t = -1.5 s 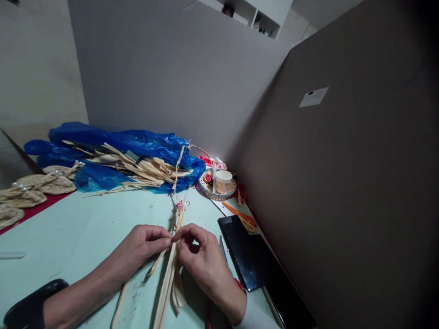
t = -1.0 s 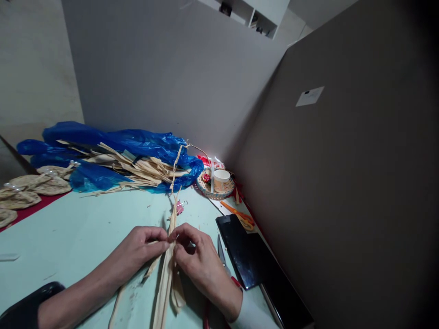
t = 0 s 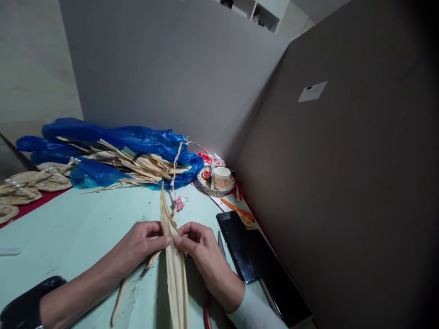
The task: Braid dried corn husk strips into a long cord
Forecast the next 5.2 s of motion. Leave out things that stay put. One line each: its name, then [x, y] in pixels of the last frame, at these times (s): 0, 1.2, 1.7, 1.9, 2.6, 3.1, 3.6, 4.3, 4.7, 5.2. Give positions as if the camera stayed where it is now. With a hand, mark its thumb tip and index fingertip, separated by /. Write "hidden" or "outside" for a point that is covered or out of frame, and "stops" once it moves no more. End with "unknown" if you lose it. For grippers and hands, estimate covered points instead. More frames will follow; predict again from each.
braided corn husk cord: [174, 208] [174, 211] [170, 212] [171, 209] [171, 200] [176, 208] [176, 211] stops
wide corn husk strip: [175, 260] [174, 268] [164, 273] [164, 273] [166, 271] [171, 266] [163, 279] [150, 279] stops
thin corn husk strip: hidden [171, 222] [362, 185] [283, 202] [273, 253] stops
left hand: [176, 241]/[180, 235] [175, 241]/[178, 240] [174, 246]/[174, 248] unknown
right hand: [175, 242]/[177, 241] [177, 237]/[183, 241] [357, 192]/[367, 215] [291, 207]/[290, 220] [169, 211]/[168, 219] [172, 239]/[178, 251] [172, 253]/[178, 266] [177, 235]/[174, 242] [180, 232]/[172, 240] [170, 249]/[167, 262]

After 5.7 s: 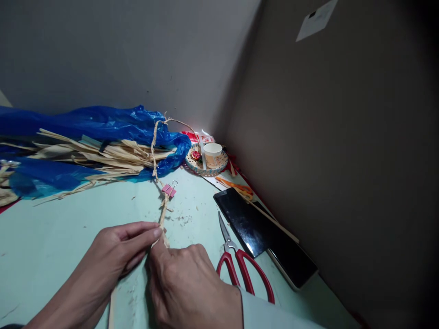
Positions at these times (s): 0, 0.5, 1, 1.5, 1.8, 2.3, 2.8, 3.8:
left hand: [169, 232]/[161, 234] [169, 240]/[165, 234] [158, 234]/[150, 255] [165, 259]/[164, 277] [171, 223]/[160, 226] [168, 236]/[158, 255] unknown
right hand: [156, 273]/[152, 259] [160, 240]/[160, 256] [164, 234]/[172, 255] [163, 236]/[153, 242] [158, 236]/[154, 249] [171, 239]/[172, 256] [162, 273]/[151, 265] [158, 241]/[158, 268]

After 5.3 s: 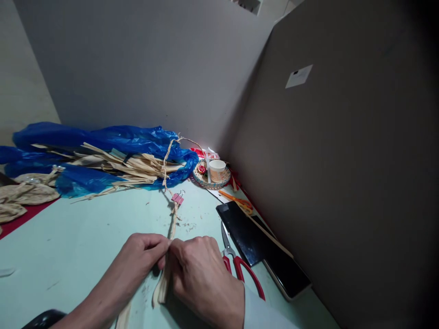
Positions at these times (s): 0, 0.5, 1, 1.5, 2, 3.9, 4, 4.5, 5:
right hand: [179, 259]/[174, 270] [173, 269]/[168, 275] [171, 238]/[173, 251] [170, 240]/[178, 261] [171, 247]/[173, 266] [172, 247]/[172, 261] [170, 243]/[169, 260] [165, 249]/[169, 270] [171, 255]/[175, 262]

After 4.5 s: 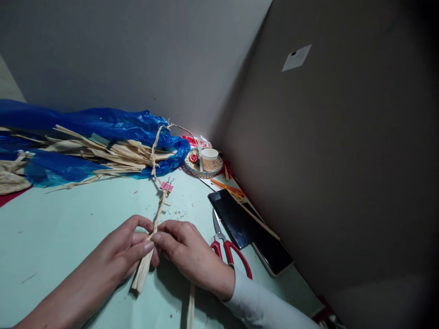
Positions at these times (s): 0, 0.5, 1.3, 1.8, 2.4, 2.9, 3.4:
left hand: [163, 234]/[152, 232] [167, 239]/[153, 241] [152, 238]/[142, 263] unknown
right hand: [153, 236]/[157, 256] [160, 242]/[164, 249] [158, 239]/[156, 259] [154, 236]/[147, 254] [162, 244]/[158, 264] [154, 255]/[158, 267] [145, 274]/[146, 270]

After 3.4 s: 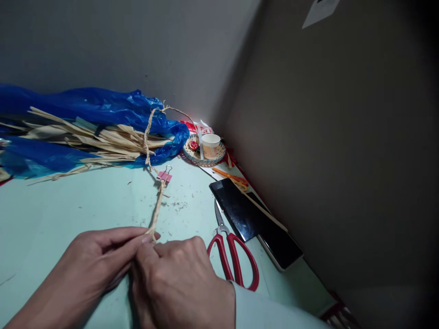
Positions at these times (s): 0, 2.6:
right hand: [138, 274]/[140, 268] [149, 245]/[161, 264]

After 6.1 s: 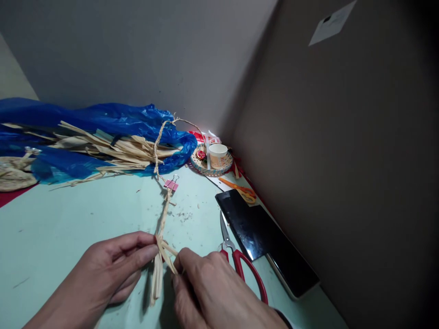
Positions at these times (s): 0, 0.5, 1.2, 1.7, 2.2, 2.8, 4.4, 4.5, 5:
thin corn husk strip: [171, 250] [179, 255] [167, 255] hidden hidden hidden hidden hidden hidden
left hand: [165, 249]/[161, 246] [167, 253]/[163, 244] [168, 255]/[167, 247] [160, 257]/[168, 265] unknown
right hand: [177, 286]/[181, 291] [173, 307]/[163, 270] [173, 259]/[183, 280] [157, 281]/[157, 297] [155, 261]/[160, 266] [161, 255]/[163, 283] [157, 259]/[165, 262] [158, 260]/[166, 263] [164, 264]/[157, 290]

